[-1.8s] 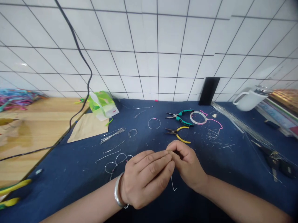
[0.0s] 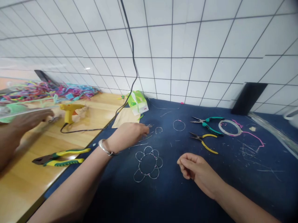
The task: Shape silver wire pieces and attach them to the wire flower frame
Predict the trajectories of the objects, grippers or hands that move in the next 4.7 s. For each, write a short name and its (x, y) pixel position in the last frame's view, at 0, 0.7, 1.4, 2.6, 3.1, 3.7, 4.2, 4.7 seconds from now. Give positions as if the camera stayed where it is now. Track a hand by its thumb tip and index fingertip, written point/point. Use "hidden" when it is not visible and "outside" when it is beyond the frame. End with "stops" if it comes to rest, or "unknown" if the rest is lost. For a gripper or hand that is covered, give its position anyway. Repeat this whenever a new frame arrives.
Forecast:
short silver wire piece: hidden hidden (190, 143) (202, 163) (187, 142) (190, 149) (206, 185) (206, 185)
left hand: (147, 134)/(147, 137) (142, 125)/(140, 127) (182, 142)/(182, 146) (209, 168)/(204, 170) (192, 143)/(192, 145) (193, 148)/(194, 150) (195, 173)/(205, 178) (196, 174)/(204, 181)
right hand: (182, 159)/(180, 165) (181, 160)/(179, 165) (201, 147)/(200, 142) (209, 152)/(207, 156) (206, 149)/(202, 149) (196, 155)/(196, 161) (196, 157)/(195, 163) (197, 161)/(198, 166)

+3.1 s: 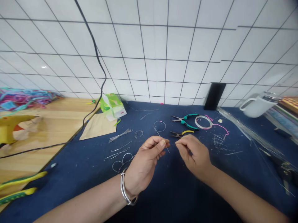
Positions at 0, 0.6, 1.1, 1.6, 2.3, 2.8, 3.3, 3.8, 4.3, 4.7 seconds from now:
short silver wire piece: (163, 142) (168, 148) (182, 179) (183, 179) (173, 161) (121, 146) (120, 146) (120, 146) (120, 146) hidden
left hand: (166, 142)/(166, 144) (168, 147)/(168, 148) (170, 171)/(179, 173) (172, 171)/(180, 175) (163, 159)/(170, 161) (116, 144)/(115, 147) (118, 131)/(118, 133) (119, 129)/(117, 131) (118, 127)/(118, 128) (130, 129)/(134, 131)
right hand: (179, 146)/(176, 146) (171, 153)/(172, 158) (170, 155)/(171, 161) (171, 158)/(172, 163) (167, 155)/(166, 160) (162, 159)/(159, 163) (161, 159)/(159, 164) (161, 161)/(159, 166) (161, 160)/(158, 165) (164, 155)/(162, 156)

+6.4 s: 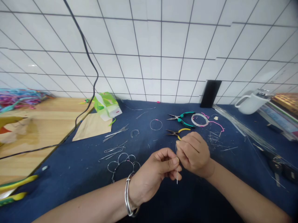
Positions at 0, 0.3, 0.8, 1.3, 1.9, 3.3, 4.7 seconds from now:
short silver wire piece: (177, 164) (163, 140) (164, 140) (179, 167) (177, 165) (112, 143) (113, 147)
left hand: (180, 159)/(176, 163) (165, 138)/(165, 141) (163, 139)/(164, 139) (173, 163)/(177, 162) (172, 163)/(176, 164) (109, 143)/(110, 147) (105, 148)/(106, 150)
right hand: (179, 147)/(175, 148) (174, 141)/(171, 142) (168, 150)/(167, 154) (169, 151)/(169, 156) (171, 146)/(170, 150) (155, 157)/(152, 163) (153, 157)/(151, 163)

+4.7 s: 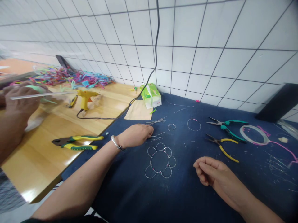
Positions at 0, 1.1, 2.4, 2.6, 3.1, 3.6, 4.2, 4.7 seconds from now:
short silver wire piece: hidden hidden hidden hidden hidden hidden (177, 128) (212, 147)
left hand: (150, 135)/(150, 136) (151, 131)/(151, 132) (143, 120)/(144, 123) (143, 120)/(143, 122) (144, 121)/(144, 122) (157, 122)/(157, 125) (167, 126)/(167, 128) (203, 141)/(203, 144)
right hand: (200, 163)/(195, 168) (200, 164)/(196, 168) (200, 164)/(196, 169) (200, 164)/(196, 168) (200, 164)/(196, 169) (205, 165)/(200, 167) (209, 159)/(204, 157) (228, 155)/(221, 153)

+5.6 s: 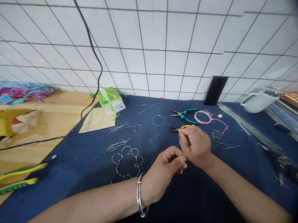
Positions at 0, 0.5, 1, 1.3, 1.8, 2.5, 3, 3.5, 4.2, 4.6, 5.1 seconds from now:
short silver wire piece: (180, 147) (176, 154) (173, 146) (175, 149) (176, 159) (176, 156) (173, 153) (172, 151) (163, 138) stops
left hand: (187, 158)/(183, 162) (180, 152)/(178, 156) (174, 150)/(175, 155) (177, 151)/(178, 156) (179, 156)/(177, 159) (178, 151)/(176, 158) (177, 151)/(175, 156) (176, 149)/(176, 155) (166, 138)/(167, 140) (163, 135)/(164, 139) (162, 135)/(163, 138)
right hand: (183, 135)/(178, 135) (180, 139)/(173, 137) (177, 139)/(171, 137) (176, 140)/(172, 136) (179, 139)/(174, 139) (176, 143)/(171, 143) (173, 144)/(170, 141) (173, 140)/(171, 143) (172, 140)/(171, 145) (170, 149)/(169, 155) (168, 150)/(167, 155)

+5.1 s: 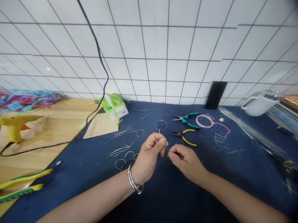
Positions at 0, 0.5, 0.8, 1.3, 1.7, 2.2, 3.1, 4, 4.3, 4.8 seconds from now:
short silver wire piece: (165, 142) (167, 144) (174, 155) (169, 145) stops
left hand: (165, 140)/(166, 142) (166, 141)/(167, 145) (170, 156)/(179, 159) (164, 142)/(168, 142) (164, 138)/(165, 139) (167, 141)/(169, 145) (173, 146)/(171, 150) (171, 146)/(169, 150) (172, 146)/(170, 150) (174, 147)/(170, 151)
right hand: (171, 155)/(171, 160) (172, 153)/(173, 157) (173, 153)/(175, 157) (178, 147)/(178, 153) (175, 150)/(175, 154) (175, 159)/(173, 157) (174, 160)/(171, 159) (174, 160)/(172, 159) (175, 161)/(171, 159) (175, 162)/(173, 160)

